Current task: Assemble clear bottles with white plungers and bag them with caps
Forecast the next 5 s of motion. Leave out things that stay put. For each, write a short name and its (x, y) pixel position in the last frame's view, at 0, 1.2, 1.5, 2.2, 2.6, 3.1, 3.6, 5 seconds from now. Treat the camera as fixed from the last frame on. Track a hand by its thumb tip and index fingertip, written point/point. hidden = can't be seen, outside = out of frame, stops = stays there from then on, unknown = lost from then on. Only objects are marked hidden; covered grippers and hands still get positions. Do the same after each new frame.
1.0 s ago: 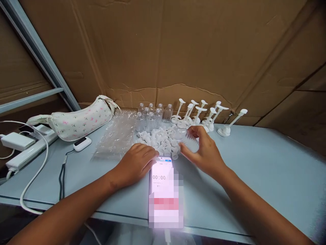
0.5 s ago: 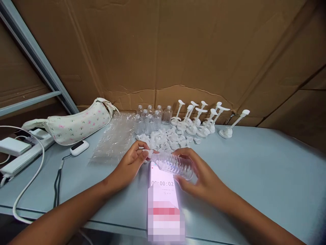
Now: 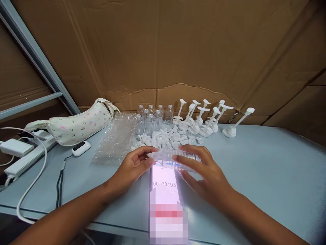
clear ribbed bottle: (177, 160) (179, 171) (175, 173) (178, 175) (179, 178) (182, 180) (186, 187) (180, 174)
white nozzle cap: (152, 157) hidden hidden hidden hidden (158, 179) (156, 186) (157, 181)
left hand: (154, 159)/(157, 153) (154, 170)/(161, 160) (152, 171)/(158, 165) (158, 174)/(155, 171) (156, 173)/(157, 167) (153, 174)/(155, 170) (162, 191)/(155, 192) (161, 186)/(152, 186)
right hand: (184, 167)/(173, 160) (179, 178)/(168, 166) (178, 181)/(164, 178) (180, 189)/(175, 158) (177, 176)/(178, 178) (181, 175)/(186, 178) (184, 199)/(187, 176) (217, 125)/(216, 126)

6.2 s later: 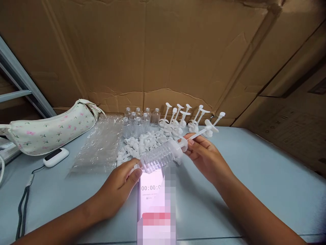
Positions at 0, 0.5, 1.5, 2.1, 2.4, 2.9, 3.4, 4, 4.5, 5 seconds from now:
clear ribbed bottle: (159, 157) (158, 159) (152, 167) (149, 161) (149, 161) (150, 167) (153, 161) (158, 156) (165, 145) (174, 145)
white nozzle cap: (135, 169) (134, 171) (129, 179) (129, 177) (129, 177) (129, 175) hidden hidden (141, 143) (151, 146)
white plunger: (196, 135) (193, 139) (184, 149) (180, 147) (173, 151) (175, 161) (180, 157) (188, 154) (199, 150) (211, 151)
clear plastic bag: (98, 145) (98, 145) (98, 145) (98, 145) (98, 145) (98, 145) (98, 145) (102, 146) (99, 162) (96, 186)
left hand: (142, 167)/(137, 182) (143, 170)/(150, 162) (146, 183)/(150, 155) (143, 172)/(145, 152) (141, 171)/(142, 154) (144, 176)/(145, 159) (141, 175)/(142, 152) (86, 167)/(100, 156) unknown
right hand: (188, 139)/(185, 138) (185, 145)/(182, 143) (176, 153)/(170, 153) (173, 155)/(166, 148) (188, 138)/(175, 139) (174, 154)/(166, 148) (174, 153)/(175, 155) (178, 147)/(180, 150) (186, 141)/(187, 141) (195, 137)/(195, 141)

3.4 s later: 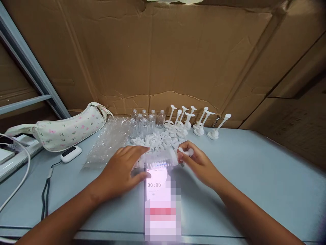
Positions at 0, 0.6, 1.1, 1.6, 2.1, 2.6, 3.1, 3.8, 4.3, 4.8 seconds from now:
clear ribbed bottle: (158, 159) (163, 154) (169, 144) (178, 144) (179, 143) (177, 156) (159, 196) (153, 211) (200, 211) (221, 202)
white nozzle cap: hidden hidden (147, 142) (156, 145) (157, 147) (157, 167) hidden hidden hidden hidden
white plunger: (183, 154) (187, 149) (195, 143) (203, 142) (206, 139) (198, 144) (189, 154) (168, 180) (194, 182) (194, 176)
clear plastic bag: (108, 143) (111, 145) (109, 159) (106, 181) (102, 219) (122, 227) (151, 218) (150, 218) (216, 224) (223, 205)
left hand: (147, 172)/(148, 151) (98, 162)/(109, 153) unknown
right hand: (178, 152)/(180, 154) (182, 147)/(184, 149) (190, 140)/(191, 141) (199, 137)/(199, 141) (200, 137)/(200, 138) (192, 140)/(192, 141) (178, 168)/(179, 164) (192, 196)/(166, 150) (233, 210)/(182, 188) (219, 181)/(181, 179)

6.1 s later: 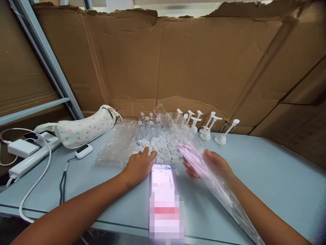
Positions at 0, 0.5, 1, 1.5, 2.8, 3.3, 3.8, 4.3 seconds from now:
clear ribbed bottle: (206, 171) (204, 171) (200, 179) (194, 195) (189, 187) (190, 185) (190, 183) (195, 175)
white nozzle cap: hidden (223, 198) (219, 199) (217, 216) (208, 209) (209, 207) (208, 205) hidden
white plunger: hidden hidden hidden hidden (176, 168) (178, 168) (178, 166) (188, 158)
clear plastic bag: (206, 171) (201, 171) (189, 178) (179, 188) (177, 183) (178, 182) (178, 180) (179, 156)
handful of white caps: (148, 153) (148, 153) (143, 141) (143, 136) (145, 141) (145, 144) (147, 146) (160, 147)
left hand: (150, 159)/(152, 157) (149, 161)/(150, 159) (141, 140)/(143, 142) (144, 135)/(146, 138) (144, 138)/(149, 138) (142, 140)/(146, 141) (146, 141)/(147, 145) (154, 150)/(161, 144)
right hand: (202, 150)/(187, 160) (195, 150)/(189, 163) (183, 160)/(174, 152) (176, 184)/(163, 171) (176, 180)/(167, 162) (177, 179)/(168, 161) (176, 177)/(169, 160) (185, 168)/(179, 148)

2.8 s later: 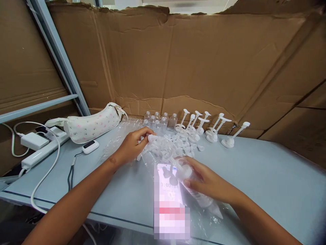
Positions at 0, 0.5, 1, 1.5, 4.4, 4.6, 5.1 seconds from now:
clear ribbed bottle: (196, 188) (197, 187) (197, 184) (203, 177) hidden (202, 176) (201, 188)
white nozzle cap: (216, 212) (217, 210) (216, 208) hidden hidden (220, 207) (221, 217)
white plunger: (182, 169) (185, 168) (185, 166) (196, 159) hidden (193, 157) (189, 168)
clear plastic bag: (183, 184) (185, 182) (185, 181) (187, 157) hidden (190, 169) (187, 184)
handful of white caps: (151, 140) (151, 142) (153, 145) (167, 146) hidden (203, 209) (204, 225)
left hand: (151, 136)/(155, 137) (149, 138)/(153, 140) (153, 140)/(153, 143) (162, 148)/(168, 143) (150, 146)/(153, 144) (148, 140)/(149, 138) (148, 135)/(145, 135)
right hand: (182, 180)/(173, 162) (184, 179)/(174, 161) (183, 178)/(175, 160) (193, 169)/(186, 148) unknown

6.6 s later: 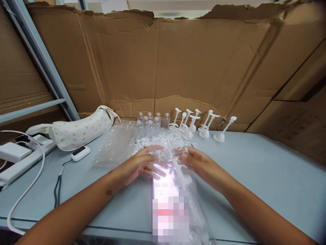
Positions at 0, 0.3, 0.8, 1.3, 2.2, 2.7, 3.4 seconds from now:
clear ribbed bottle: (193, 203) (193, 206) (199, 214) (197, 213) (201, 220) (204, 222) (192, 191)
white plunger: (185, 177) (184, 176) (188, 184) (187, 183) (186, 193) (186, 195) hidden
clear plastic bag: (181, 191) (180, 191) (183, 193) (183, 193) (184, 206) (187, 207) (183, 196)
handful of white caps: (198, 236) (198, 237) (201, 243) (196, 243) hidden hidden (199, 228)
left hand: (161, 155)/(163, 149) (155, 148)/(153, 139) (155, 151)/(157, 149) (158, 154)/(154, 153) (165, 164)/(164, 163) (165, 170)/(162, 173) (155, 152)/(155, 145)
right hand: (182, 153)/(175, 152) (179, 153)/(175, 154) (182, 148)/(181, 149) (183, 149)/(182, 148) (176, 156)/(174, 156) (176, 158)/(173, 154) unknown

